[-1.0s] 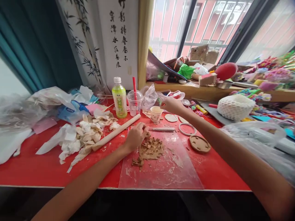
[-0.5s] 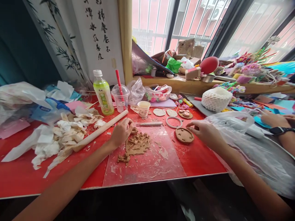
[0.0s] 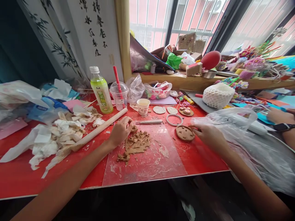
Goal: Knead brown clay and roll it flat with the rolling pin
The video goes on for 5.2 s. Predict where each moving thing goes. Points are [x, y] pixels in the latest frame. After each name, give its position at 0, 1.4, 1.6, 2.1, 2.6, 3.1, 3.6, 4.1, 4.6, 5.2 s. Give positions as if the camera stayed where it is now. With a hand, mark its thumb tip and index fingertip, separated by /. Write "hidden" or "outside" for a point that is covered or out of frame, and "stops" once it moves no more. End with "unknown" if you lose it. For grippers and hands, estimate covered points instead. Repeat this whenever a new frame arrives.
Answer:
left hand: [133, 122]/[132, 125] [129, 125]/[131, 129] [129, 126]/[130, 129] [131, 122]/[129, 125] [127, 119]/[130, 119] [130, 119]/[129, 122] [134, 123]/[134, 122] [134, 124]/[135, 124] [133, 125]/[132, 128] [134, 125]/[132, 127]
right hand: [193, 129]/[189, 127] [134, 127]/[133, 127] [134, 129]/[135, 128] [135, 128]/[135, 126] [136, 129]/[136, 126] [136, 129]/[136, 128] [135, 122]/[133, 128] [136, 123]/[137, 128] [135, 123]/[138, 129] [135, 122]/[135, 130]

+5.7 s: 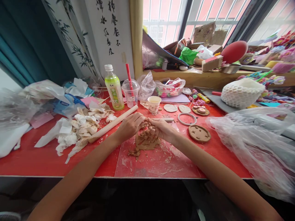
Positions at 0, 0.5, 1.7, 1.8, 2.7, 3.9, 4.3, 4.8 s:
left hand: [145, 123]/[145, 122] [143, 120]/[144, 121] [143, 123]/[144, 122] [142, 123]/[143, 123] [144, 121]/[141, 125] [137, 112]/[141, 114] [140, 114]/[140, 117] [140, 118]/[144, 120]
right hand: [148, 120]/[145, 121] [146, 121]/[146, 123] [154, 114]/[154, 120] [153, 115]/[152, 121] [147, 120]/[147, 123] [148, 123]/[146, 118] [150, 119]/[148, 123] [150, 118]/[149, 118]

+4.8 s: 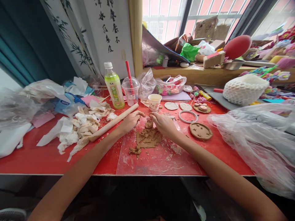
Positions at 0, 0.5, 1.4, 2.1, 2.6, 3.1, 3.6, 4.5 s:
left hand: [141, 116]/[144, 118] [140, 117]/[142, 116] [138, 120]/[138, 118] [142, 118]/[142, 115] [143, 115]/[143, 115] [141, 111]/[141, 115] [144, 114]/[144, 115] [145, 114]/[145, 116]

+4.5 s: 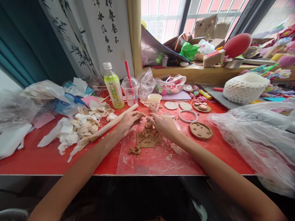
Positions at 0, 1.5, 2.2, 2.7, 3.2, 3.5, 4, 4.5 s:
left hand: [145, 114]/[145, 116] [140, 115]/[137, 118] [145, 116]/[148, 118] [147, 117]/[146, 115] [147, 120]/[148, 119] [147, 120]/[147, 118] [145, 117]/[144, 118] [145, 116]/[145, 118]
right hand: [149, 120]/[151, 117] [147, 120]/[150, 117] [149, 119]/[149, 119] [148, 117]/[147, 124] [147, 118]/[152, 123] [147, 117]/[148, 124] [156, 111]/[148, 115] [156, 111]/[150, 116]

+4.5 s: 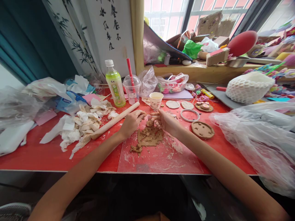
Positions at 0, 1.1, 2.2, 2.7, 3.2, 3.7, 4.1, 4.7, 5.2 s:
left hand: [146, 115]/[146, 117] [146, 115]/[147, 116] [147, 118]/[145, 117] [147, 118]/[145, 117] [149, 119]/[145, 118] [149, 119]/[147, 115] [151, 121]/[149, 114] [149, 118]/[148, 113] [148, 118]/[148, 114]
right hand: [158, 110]/[152, 115] [156, 111]/[152, 113] [158, 106]/[147, 114] [157, 108]/[147, 116] [152, 111]/[147, 119] [152, 113]/[147, 117] [150, 116]/[148, 120] [189, 106]/[188, 111] [198, 121]/[195, 120]

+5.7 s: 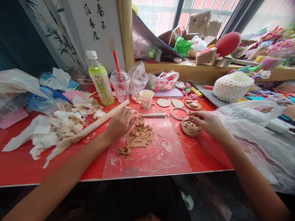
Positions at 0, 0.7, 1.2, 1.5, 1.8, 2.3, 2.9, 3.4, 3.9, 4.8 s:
left hand: [137, 117]/[136, 113] [137, 118]/[137, 114] [137, 118]/[137, 114] [140, 122]/[138, 116] [140, 126]/[138, 120] [140, 122]/[139, 121] [138, 119]/[137, 120] [133, 112]/[133, 116] [133, 112]/[133, 116] [138, 117]/[137, 116]
right hand: [191, 117]/[188, 117] [194, 119]/[191, 114] [194, 121]/[191, 114] [201, 102]/[190, 101] [139, 104]/[137, 109] [143, 109]/[143, 116] [138, 115]/[141, 122] [137, 117]/[140, 126] [142, 109]/[140, 119] [136, 114]/[140, 123]

